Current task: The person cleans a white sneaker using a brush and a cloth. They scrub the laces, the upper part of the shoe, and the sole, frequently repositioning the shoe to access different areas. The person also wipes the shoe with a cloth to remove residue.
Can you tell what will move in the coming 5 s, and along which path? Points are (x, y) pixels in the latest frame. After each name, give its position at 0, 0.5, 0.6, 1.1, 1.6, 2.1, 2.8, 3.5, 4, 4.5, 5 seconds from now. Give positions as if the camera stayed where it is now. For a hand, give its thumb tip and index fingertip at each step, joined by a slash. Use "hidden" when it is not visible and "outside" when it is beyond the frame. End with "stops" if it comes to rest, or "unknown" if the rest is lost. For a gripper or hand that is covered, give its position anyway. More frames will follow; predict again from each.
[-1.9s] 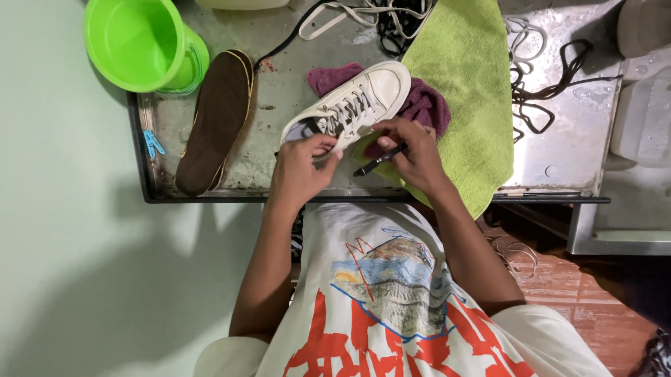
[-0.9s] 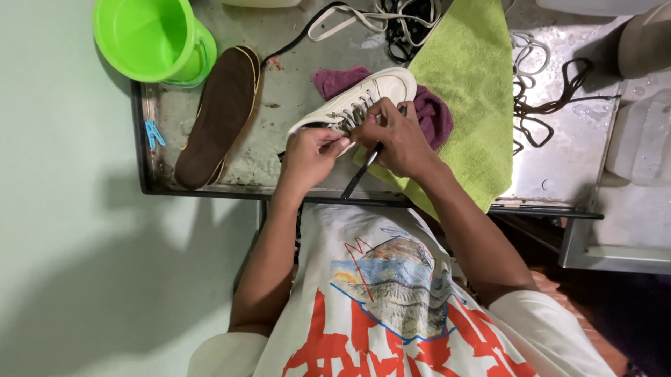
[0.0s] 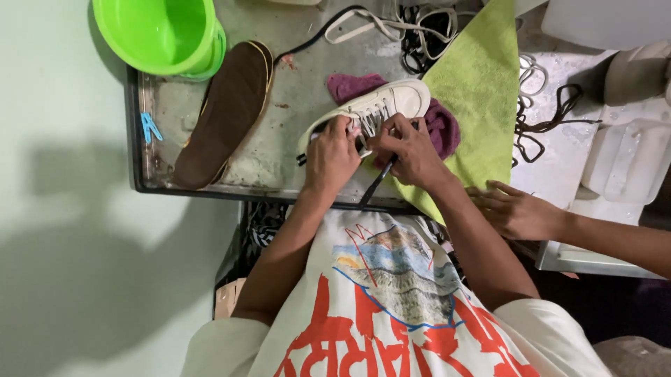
white sneaker: (367, 116) (365, 118) (372, 117) (377, 122) (377, 117) (379, 118) (362, 114) (375, 120) (384, 119) (372, 122) (383, 116)
black toothbrush: (380, 178) (381, 179) (372, 177) (371, 182) (381, 183) (385, 184) (412, 175) (497, 183) (616, 203) (638, 191) hidden
left hand: (355, 133)/(348, 126) (352, 135)/(340, 143) (349, 131)/(340, 139) (343, 136)/(342, 113) (329, 128)/(325, 116) (333, 129)/(328, 119) (312, 108)/(306, 101) (338, 122)/(321, 119) (330, 169)/(327, 138) (317, 134)/(334, 147) (351, 135)/(349, 145)
right hand: (381, 155)/(383, 155) (377, 149)/(377, 132) (371, 148)/(366, 132) (350, 161)/(387, 129) (390, 165)/(416, 143) (393, 166)/(419, 146) (393, 185)/(415, 162) (502, 205)/(496, 202) (619, 236)/(627, 215) (648, 221)/(650, 200) unknown

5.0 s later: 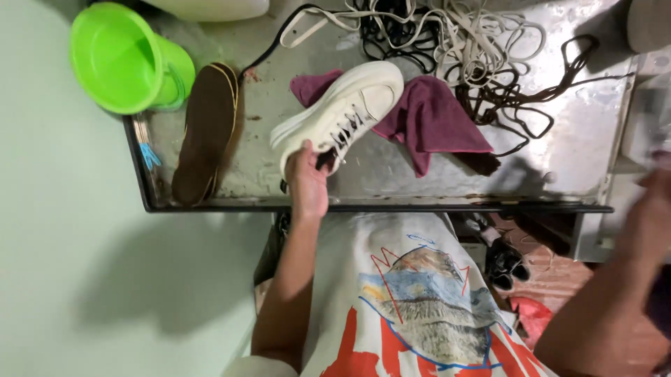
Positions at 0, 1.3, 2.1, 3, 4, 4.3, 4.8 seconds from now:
black toothbrush: hidden (366, 136) (391, 121) (385, 116) (372, 123) (364, 133) (361, 134)
left hand: (307, 140)/(311, 150) (330, 157)/(331, 157) (324, 152)/(316, 127) (324, 150)/(318, 129) (323, 148)/(319, 124) (324, 151)/(320, 128) (326, 152)/(328, 138)

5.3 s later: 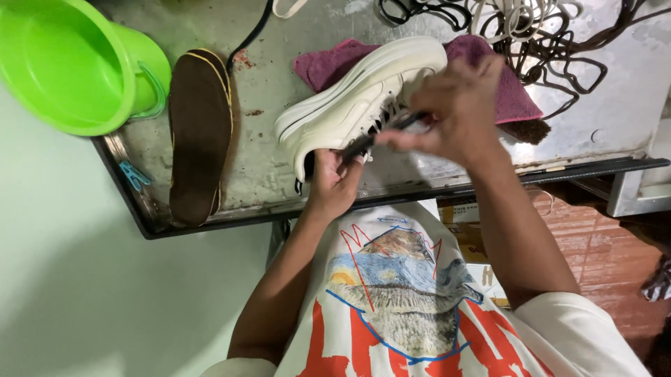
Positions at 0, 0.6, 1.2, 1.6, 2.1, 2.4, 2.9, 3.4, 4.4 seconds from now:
white sneaker: (358, 102) (356, 103) (356, 98) (348, 104) (343, 129) (354, 146) (359, 143) (358, 148) (368, 144)
black toothbrush: (388, 131) (390, 125) (361, 143) (324, 130) (342, 132) (355, 120) (394, 40) (365, 74) (436, 129)
left hand: (360, 156)/(352, 147) (363, 173)/(353, 153) (354, 177)/(356, 141) (355, 162)/(358, 134) (357, 172)/(354, 144) (352, 177)/(339, 146) (355, 176)/(349, 137) (343, 155)/(338, 126) (343, 129)/(329, 131)
right hand: (390, 128)/(412, 106) (391, 132)/(420, 115) (358, 152)/(354, 134) (344, 130)/(340, 116) (357, 129)/(353, 125) (355, 133)/(355, 128) (373, 89)/(381, 92) (370, 117)/(375, 114) (451, 147)/(445, 132)

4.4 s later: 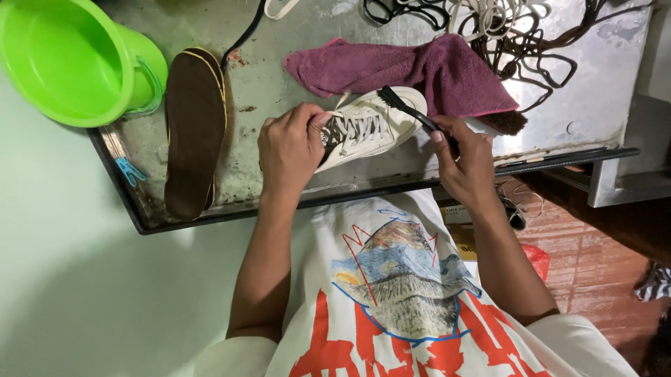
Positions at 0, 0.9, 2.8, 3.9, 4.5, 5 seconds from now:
white sneaker: (356, 130) (355, 129) (373, 145) stops
black toothbrush: (421, 117) (445, 115) (476, 104) (405, 120) (400, 117) (395, 121)
left hand: (332, 115)/(320, 118) (329, 110)/(325, 117) (360, 135)/(367, 134) (350, 131)/(359, 126) (350, 128)/(358, 122) (349, 127)/(356, 121)
right hand: (436, 134)/(430, 120) (463, 131)/(455, 119) (502, 108)/(498, 100) (414, 116)/(412, 115) (413, 112)/(411, 111) (404, 117)/(402, 115)

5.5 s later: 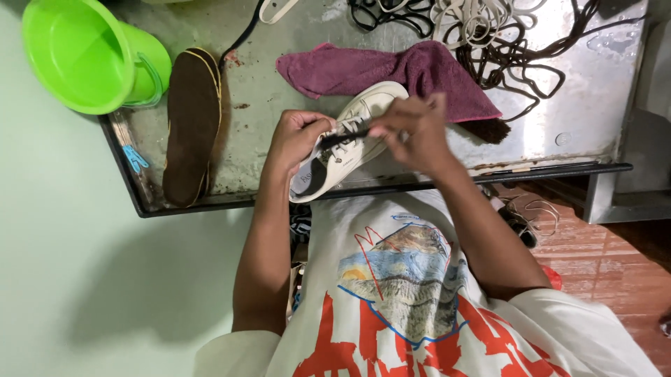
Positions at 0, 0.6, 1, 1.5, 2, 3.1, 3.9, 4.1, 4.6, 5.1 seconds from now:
black toothbrush: (363, 133) (366, 127) (367, 122) (390, 112) (366, 130) (373, 115) (392, 109) (376, 123) (452, 91) (552, 121)
left hand: (329, 123)/(338, 118) (329, 123)/(337, 117) (330, 123)/(336, 118) (330, 125)/(335, 120) (330, 124)/(336, 121) (328, 123)/(334, 119) (330, 123)/(334, 119) (331, 123)/(336, 119) (332, 123)/(337, 121) (301, 125)/(297, 112)
right hand: (377, 123)/(377, 124) (382, 119)/(379, 118) (379, 121)/(378, 119) (403, 110)/(402, 110) (384, 118)/(385, 119) (386, 116)/(390, 117) (400, 114)/(406, 113) (393, 120)/(399, 119) (475, 96)/(477, 97) unknown

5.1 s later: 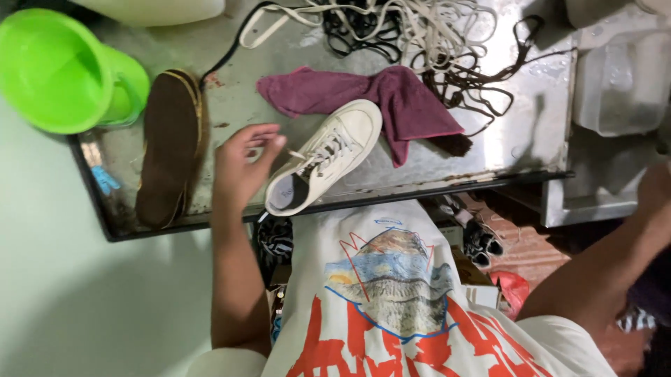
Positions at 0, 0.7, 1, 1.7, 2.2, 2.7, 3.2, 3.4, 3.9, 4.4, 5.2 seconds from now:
white sneaker: (325, 158) (325, 158) (332, 160) (335, 153) (335, 153) (333, 154) (332, 154) (332, 154) (333, 155) (332, 155) (330, 117)
black toothbrush: (506, 137) (601, 166) (606, 170) (475, 158) (373, 148) (360, 140) (371, 135) (370, 135) (370, 140) (377, 135) (354, 116)
left hand: (283, 141)/(278, 130) (293, 146)/(285, 132) (338, 160)/(326, 137) (323, 138)/(329, 141) (321, 141)/(331, 139) (318, 137)/(326, 134) (319, 136)/(326, 132) (322, 134)/(329, 129) (319, 134)/(328, 130) (320, 143)/(325, 137) (311, 122)/(312, 111)

